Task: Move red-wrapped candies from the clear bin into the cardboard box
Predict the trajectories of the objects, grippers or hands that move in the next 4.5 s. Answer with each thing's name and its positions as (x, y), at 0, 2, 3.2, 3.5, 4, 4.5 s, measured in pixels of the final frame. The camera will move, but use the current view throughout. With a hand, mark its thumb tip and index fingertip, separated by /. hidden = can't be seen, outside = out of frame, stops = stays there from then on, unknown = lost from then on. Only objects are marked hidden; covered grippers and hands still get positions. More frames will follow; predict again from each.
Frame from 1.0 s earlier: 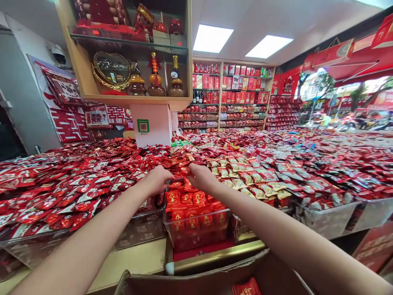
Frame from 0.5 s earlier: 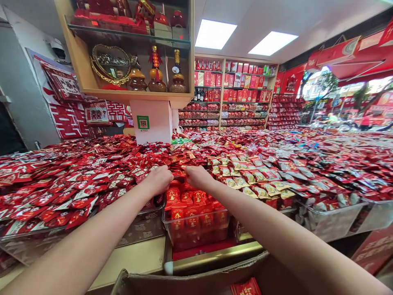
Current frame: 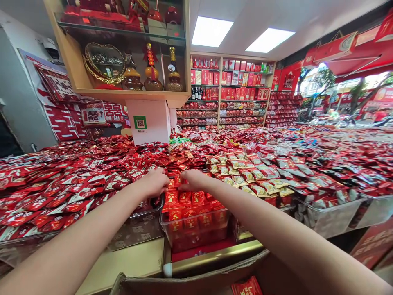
red candy packet with gold characters: hidden outside (203, 249) (203, 254) (202, 227) (182, 198)
left hand: (169, 186)/(165, 186) outside/(208, 256) (206, 268)/(201, 240) (204, 261)/(200, 246) unknown
right hand: (179, 189)/(183, 184) outside (212, 245)/(208, 233) (210, 251)/(209, 236) (212, 236)/(201, 235) (188, 202)/(185, 202)

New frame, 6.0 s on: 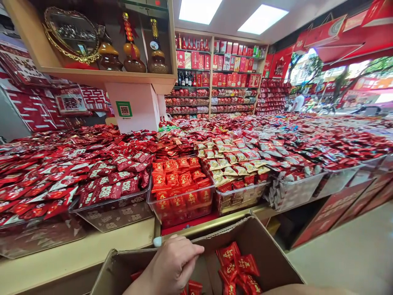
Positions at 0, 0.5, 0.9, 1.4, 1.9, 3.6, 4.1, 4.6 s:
red candy packet with gold characters: hidden outside (199, 235) (195, 229) (190, 223) hidden hidden hidden
red candy packet with gold characters: hidden hidden hidden hidden hidden hidden (190, 267) (194, 232)
left hand: (195, 258)/(206, 254) (190, 235)/(196, 230) (201, 245)/(198, 221) (199, 236)/(199, 221) (193, 233)/(198, 222) unknown

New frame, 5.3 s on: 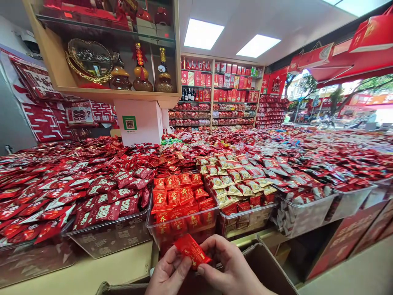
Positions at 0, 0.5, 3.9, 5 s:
red candy packet with gold characters: (193, 252) (187, 256) (176, 179) hidden
left hand: (190, 257)/(193, 247) (182, 251)/(194, 242) unknown
right hand: (200, 269)/(200, 258) (204, 275)/(201, 279) (181, 181)/(178, 179) outside

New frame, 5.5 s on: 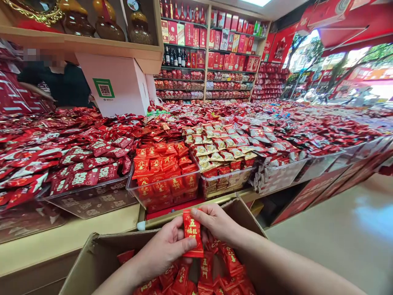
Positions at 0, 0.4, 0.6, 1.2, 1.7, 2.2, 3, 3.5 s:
red candy packet with gold characters: (193, 234) (184, 221) (186, 226) (174, 157) (177, 163) (179, 163) (178, 163) hidden
left hand: (199, 240)/(202, 220) (192, 223)/(194, 211) (193, 224)/(198, 222) (168, 165)/(174, 160) (175, 166)/(175, 165) (181, 165)/(179, 164) (180, 169)/(180, 166) (174, 156)/(174, 151)
right hand: (191, 211)/(194, 231) (188, 241)/(189, 209) (192, 245)/(185, 228) (182, 158)/(180, 160) (186, 164)/(179, 163) (186, 161)/(187, 163) (185, 163)/(186, 164) (186, 155)/(184, 157)

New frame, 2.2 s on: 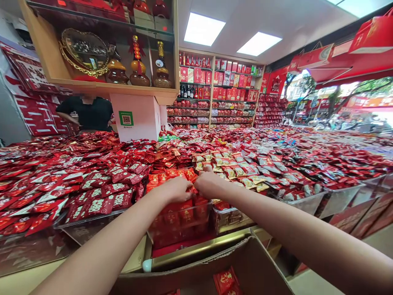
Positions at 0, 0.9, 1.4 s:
left hand: (195, 193)/(193, 192) (194, 197)/(193, 193) (188, 183)/(188, 178)

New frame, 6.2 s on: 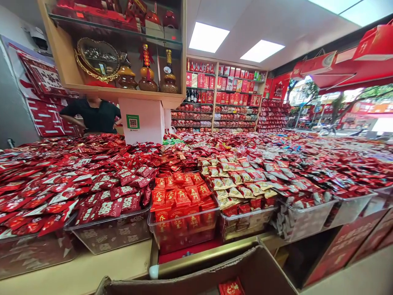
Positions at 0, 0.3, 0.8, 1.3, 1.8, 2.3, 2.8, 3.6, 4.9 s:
red candy packet with gold characters: hidden hidden (212, 282) (206, 281) (202, 276) (203, 262) (200, 185) (191, 178) (189, 179)
red candy packet with gold characters: hidden hidden (191, 287) (181, 280) (178, 277) (183, 272) (181, 268) (176, 254) (183, 260)

